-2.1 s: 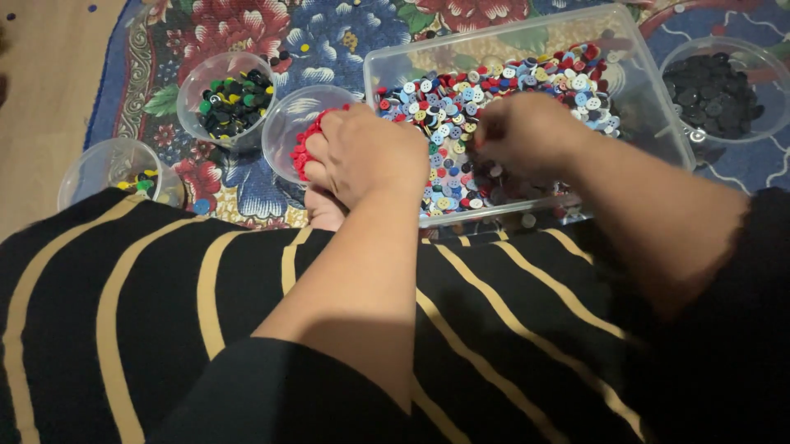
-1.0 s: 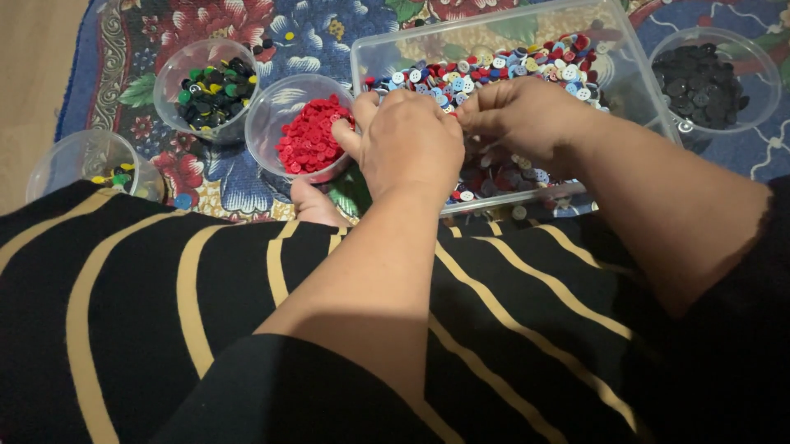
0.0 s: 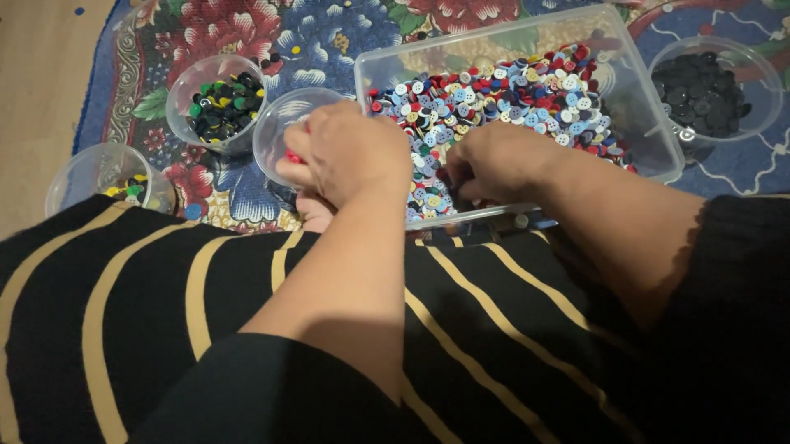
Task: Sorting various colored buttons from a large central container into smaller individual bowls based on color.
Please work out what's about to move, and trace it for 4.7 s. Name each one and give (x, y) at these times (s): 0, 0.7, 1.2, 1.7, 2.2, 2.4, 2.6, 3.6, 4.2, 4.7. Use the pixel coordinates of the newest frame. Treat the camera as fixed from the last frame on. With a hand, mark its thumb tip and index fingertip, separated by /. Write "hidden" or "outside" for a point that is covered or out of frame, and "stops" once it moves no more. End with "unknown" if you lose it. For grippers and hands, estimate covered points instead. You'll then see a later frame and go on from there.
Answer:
left hand: (371, 126)/(368, 125) (433, 135)/(440, 145) (429, 160)/(425, 168) (439, 151)/(438, 166) (444, 141)/(449, 150) (447, 146)/(452, 154) (456, 158)/(448, 165) (373, 136)/(364, 146) (431, 154)/(437, 163) (449, 130)/(456, 143)
right hand: (469, 196)/(458, 191) (479, 125)/(479, 133) (506, 117)/(497, 106) (473, 143)/(474, 141) (461, 141)/(467, 147) (467, 144)/(472, 156) (482, 173)/(485, 177) (518, 156)/(512, 149) (486, 147)/(489, 146) (471, 111)/(479, 125)

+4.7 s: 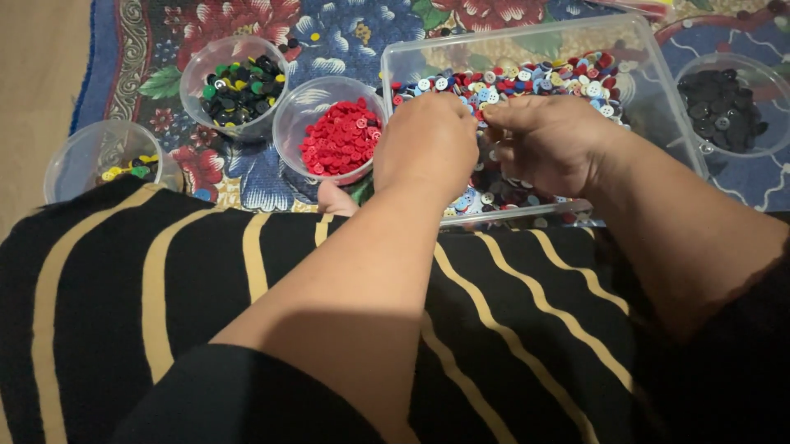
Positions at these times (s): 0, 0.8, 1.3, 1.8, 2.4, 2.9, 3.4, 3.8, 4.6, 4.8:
small white button: hidden hidden hidden hidden hidden hidden (493, 92) (480, 111) (492, 85) hidden
left hand: (462, 122)/(467, 137) (465, 126)/(466, 141) (463, 119)/(462, 134) (360, 103)/(354, 114) (348, 95)/(345, 102) (401, 104)/(400, 103) (448, 111)/(458, 123) (462, 118)/(468, 116) (368, 98)/(362, 101) (348, 93)/(341, 106)
right hand: (485, 104)/(492, 120) (483, 99)/(485, 115) (473, 111)/(469, 114) (476, 131)/(480, 129) (459, 133)/(432, 101) (481, 129)/(475, 123) (504, 90)/(484, 107) (490, 107)/(477, 121) (508, 73)/(488, 98) (515, 68)/(488, 96)

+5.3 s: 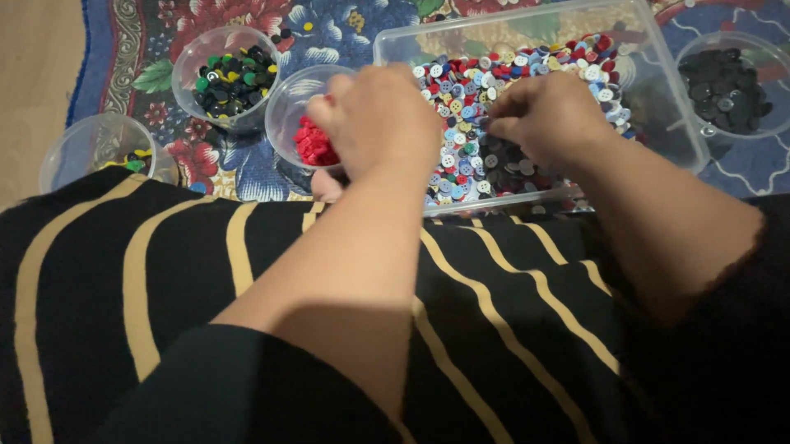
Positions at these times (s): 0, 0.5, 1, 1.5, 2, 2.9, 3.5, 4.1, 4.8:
left hand: (404, 109)/(407, 105) (436, 93)/(433, 107) (429, 119)/(421, 136) (434, 102)/(431, 115) (462, 110)/(479, 101) (463, 123)/(472, 127) (371, 107)/(376, 112) (336, 107)/(342, 109) (448, 125)/(448, 134)
right hand: (498, 132)/(494, 120) (481, 120)/(460, 90) (489, 101)/(474, 97) (467, 143)/(461, 130) (512, 84)/(488, 86) (484, 122)/(481, 98) (487, 165)/(481, 146) (520, 148)/(513, 137) (493, 134)/(494, 133)

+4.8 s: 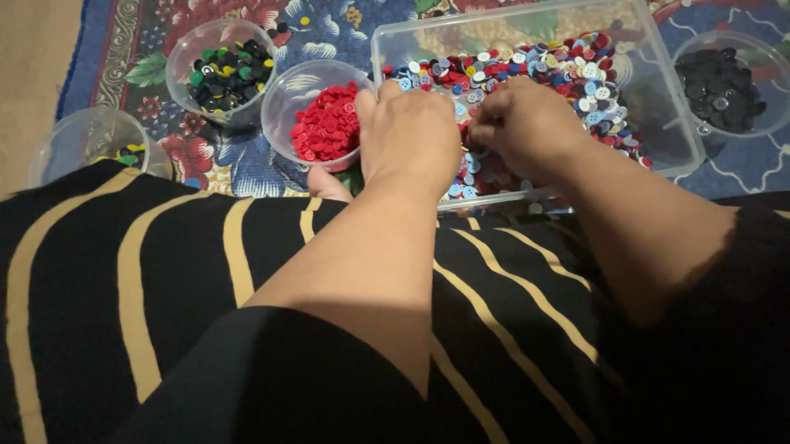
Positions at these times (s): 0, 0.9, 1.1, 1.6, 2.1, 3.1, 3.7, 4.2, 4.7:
left hand: (436, 124)/(437, 134) (367, 88)/(364, 101) (370, 101)/(360, 115) (425, 112)/(427, 121) (431, 109)/(430, 114) (415, 82)/(412, 105) (373, 96)/(363, 108) (438, 121)/(432, 127) (442, 145)/(441, 151)
right hand: (481, 134)/(482, 133) (479, 120)/(480, 108) (465, 133)/(456, 126) (464, 135)/(473, 137) (460, 115)/(458, 117) (473, 91)/(459, 78) (474, 133)/(480, 120) (506, 118)/(502, 108) (491, 134)/(487, 124)

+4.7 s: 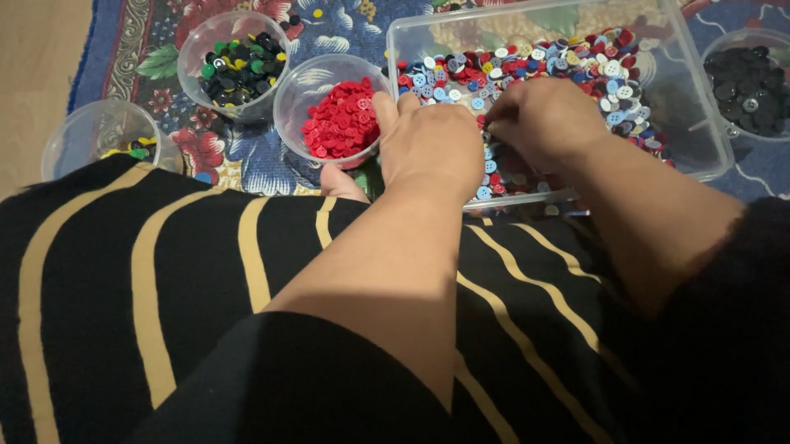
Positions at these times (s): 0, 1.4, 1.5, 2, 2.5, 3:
left hand: (455, 143)/(452, 150) (384, 93)/(375, 105) (385, 102)/(379, 108) (432, 94)/(432, 103) (456, 100)/(445, 107) (380, 107)/(366, 120)
right hand: (503, 133)/(499, 122) (498, 116)/(497, 108) (490, 122)/(484, 115) (480, 128)/(478, 119) (476, 98)/(474, 110) (534, 126)/(528, 115)

